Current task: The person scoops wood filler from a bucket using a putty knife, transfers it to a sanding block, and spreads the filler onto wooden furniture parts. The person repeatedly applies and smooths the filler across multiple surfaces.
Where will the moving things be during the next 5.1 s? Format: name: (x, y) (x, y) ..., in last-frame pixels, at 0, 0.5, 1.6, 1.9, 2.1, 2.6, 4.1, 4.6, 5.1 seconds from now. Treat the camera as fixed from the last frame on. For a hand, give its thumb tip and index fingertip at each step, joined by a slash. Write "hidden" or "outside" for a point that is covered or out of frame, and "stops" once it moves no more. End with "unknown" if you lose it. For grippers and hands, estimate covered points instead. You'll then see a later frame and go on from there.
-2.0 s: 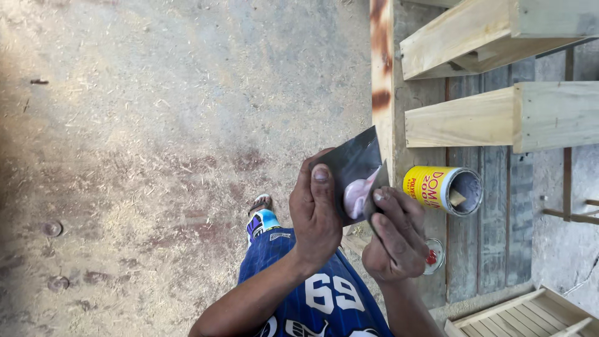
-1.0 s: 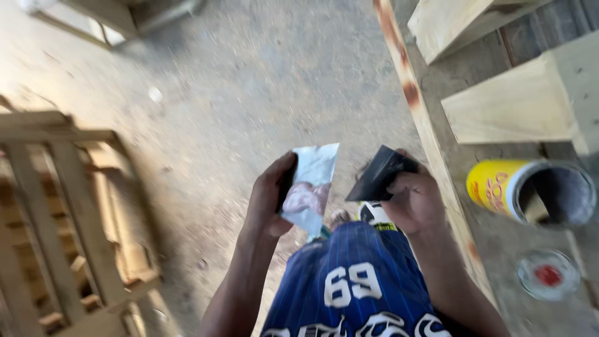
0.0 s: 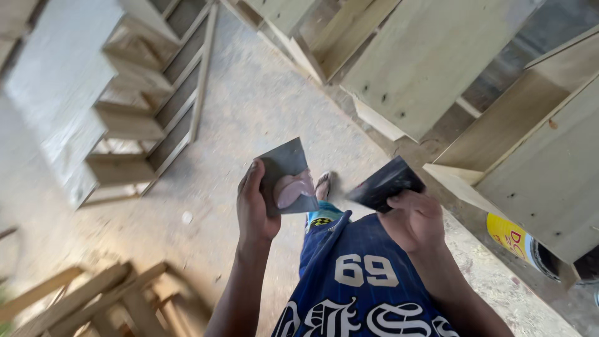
metal plate with pink filler blob: (287, 178) (239, 129) (293, 112) (374, 115) (416, 89) (446, 62) outside outside outside
dark metal putty scraper: (386, 185) (290, 163) (487, 209) (510, 209) (551, 237) (575, 260) outside outside outside
left hand: (256, 161)/(270, 160) (205, 114)/(235, 129) (270, 73)/(295, 84) (353, 70)/(375, 84) (397, 47)/(414, 59) (431, 19)/(438, 29) outside outside outside
right hand: (395, 201)/(391, 175) (292, 176)/(291, 157) (510, 241)/(476, 211) (505, 226)/(504, 202) (541, 250)/(534, 228) (566, 273)/(567, 245) outside outside outside

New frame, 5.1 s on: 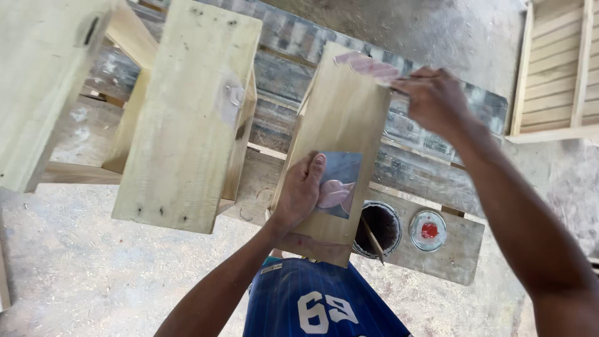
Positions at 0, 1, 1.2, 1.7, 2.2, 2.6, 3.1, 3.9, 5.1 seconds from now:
metal plate with pink filler blob: (336, 184) (331, 178) (327, 172) (314, 176) (326, 191) (331, 211) (243, 243) (253, 229) (250, 226)
dark metal putty scraper: (395, 85) (399, 101) (420, 128) (371, 196) (405, 191) (369, 211) (330, 113) (333, 85) (328, 158)
left hand: (316, 152)/(320, 160) (317, 148)/(319, 156) (303, 144)/(315, 146) (275, 176)/(299, 167) (277, 181)/(303, 161) (294, 191)/(318, 180) (207, 257)/(219, 235) (222, 239)/(232, 220) (223, 235)/(232, 217)
right hand: (414, 85)/(393, 77) (415, 109)/(387, 98) (428, 137)/(414, 113) (372, 206)/(364, 178) (426, 207)/(416, 215) (390, 248)/(371, 245) (349, 121)/(328, 123) (357, 87)/(334, 94) (344, 166)/(320, 162)

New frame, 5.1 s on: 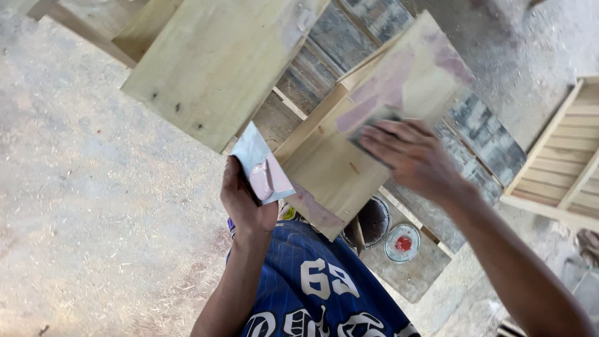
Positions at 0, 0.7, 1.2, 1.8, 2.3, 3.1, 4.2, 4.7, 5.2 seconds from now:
metal plate with pink filler blob: (261, 166) (258, 165) (258, 165) (258, 165) (252, 174) (255, 177) (234, 182) (237, 178) (304, 172)
dark metal putty scraper: (373, 129) (335, 134) (389, 93) (322, 174) (331, 179) (422, 143) (431, 111) (430, 137) (428, 199)
left hand: (231, 162)/(247, 149) (229, 161)/(244, 146) (228, 161)/(244, 146) (229, 161)/(244, 151) (224, 166)/(237, 156) (227, 173)/(246, 159) (220, 169)/(231, 158) (213, 169)/(229, 158) (261, 171)/(266, 155)
right hand: (385, 144)/(363, 130) (356, 157)/(332, 149) (403, 100)/(376, 90) (323, 191)/(305, 175) (337, 187)/(319, 178) (440, 160)/(421, 150) (442, 134)/(429, 117) (439, 154)/(427, 137) (455, 210)/(437, 207)

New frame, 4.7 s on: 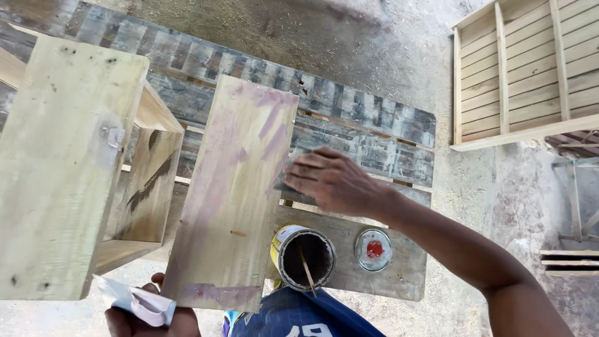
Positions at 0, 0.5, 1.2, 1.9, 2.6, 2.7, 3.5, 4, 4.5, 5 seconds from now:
metal plate with pink filler blob: (138, 301) (182, 269) (201, 251) (149, 272) (153, 268) (151, 266) (150, 264) (151, 264) (145, 270) (150, 268)
dark metal putty scraper: (288, 173) (277, 247) (247, 264) (277, 146) (262, 152) (249, 183) (250, 275) (267, 269) (313, 132) (301, 109)
left hand: (104, 308)/(119, 287) (129, 296)/(137, 273) (156, 263)/(171, 245) (115, 297)/(125, 269) (115, 299)/(124, 271) (113, 298)/(124, 268) (116, 297)/(127, 268) (111, 292)/(122, 265) (107, 291)/(118, 266) (109, 295)/(119, 273)
right hand: (306, 182)/(285, 175) (307, 244)/(282, 253) (263, 272)/(243, 279) (301, 143)/(280, 150) (285, 161)/(271, 153) (275, 193)/(258, 182) (266, 285)/(246, 282) (285, 285)/(264, 280) (329, 138)/(310, 138) (315, 119)/(298, 114)

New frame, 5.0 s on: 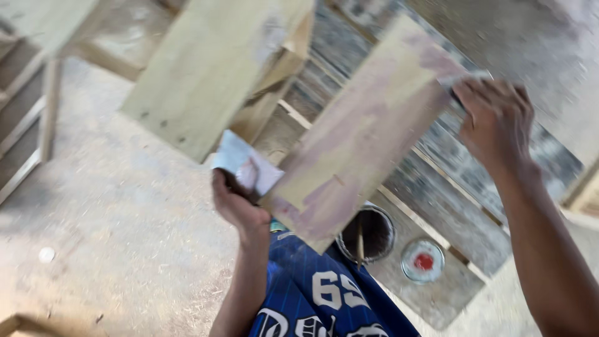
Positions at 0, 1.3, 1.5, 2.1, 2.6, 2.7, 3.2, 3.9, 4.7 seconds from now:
metal plate with pink filler blob: (245, 168) (147, 75) (158, 77) (157, 74) (156, 80) (153, 80) (148, 75) (83, 119) (134, 81)
dark metal putty scraper: (463, 86) (138, 123) (143, 79) (119, 132) (151, 144) (148, 156) (187, 141) (180, 145) (200, 80)
left hand: (211, 174)/(222, 160) (119, 86)/(139, 99) (130, 89)/(144, 89) (128, 84)/(151, 98) (128, 88)/(152, 100) (126, 86)/(154, 94) (112, 85)/(139, 106) (45, 110)/(86, 125) (93, 52)/(126, 88)
right hand: (472, 104)/(456, 91) (153, 144)/(131, 116) (150, 103)/(136, 84) (127, 147)/(115, 117) (155, 178)/(144, 143) (160, 177)/(150, 142) (189, 161)/(181, 133) (177, 174)/(183, 138) (211, 100)/(181, 82)

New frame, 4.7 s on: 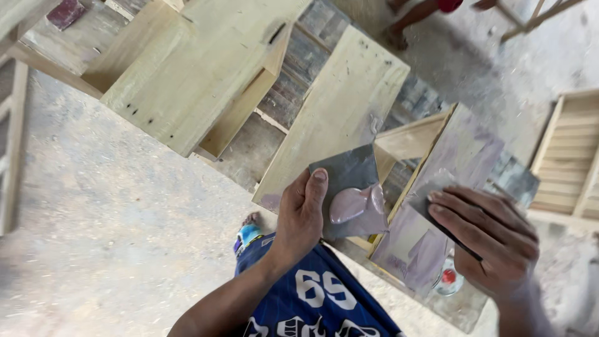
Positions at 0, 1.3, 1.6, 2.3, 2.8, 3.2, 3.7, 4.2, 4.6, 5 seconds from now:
metal plate with pink filler blob: (350, 193) (245, 161) (248, 161) (249, 161) (248, 163) (247, 168) (249, 161) (263, 162) (300, 132) (281, 134)
dark metal putty scraper: (435, 198) (379, 53) (368, 46) (390, 54) (405, 77) (400, 74) (412, 90) (387, 110) (324, 158) (378, 131)
left hand: (317, 173)/(325, 194) (216, 172)/(232, 170) (218, 171)/(238, 176) (220, 173)/(236, 176) (218, 170)/(234, 178) (218, 174)/(234, 176) (217, 168)/(232, 171) (238, 170)/(242, 169) (277, 141)/(288, 142) (247, 140)/(261, 167)
right hand: (438, 211)/(424, 202) (400, 70)/(382, 58) (385, 62)/(370, 46) (401, 78)/(382, 63) (421, 95)/(401, 80) (416, 91)/(399, 75) (422, 106)/(406, 89) (411, 122)/(387, 107) (344, 169)/(319, 163) (401, 140)/(377, 138)

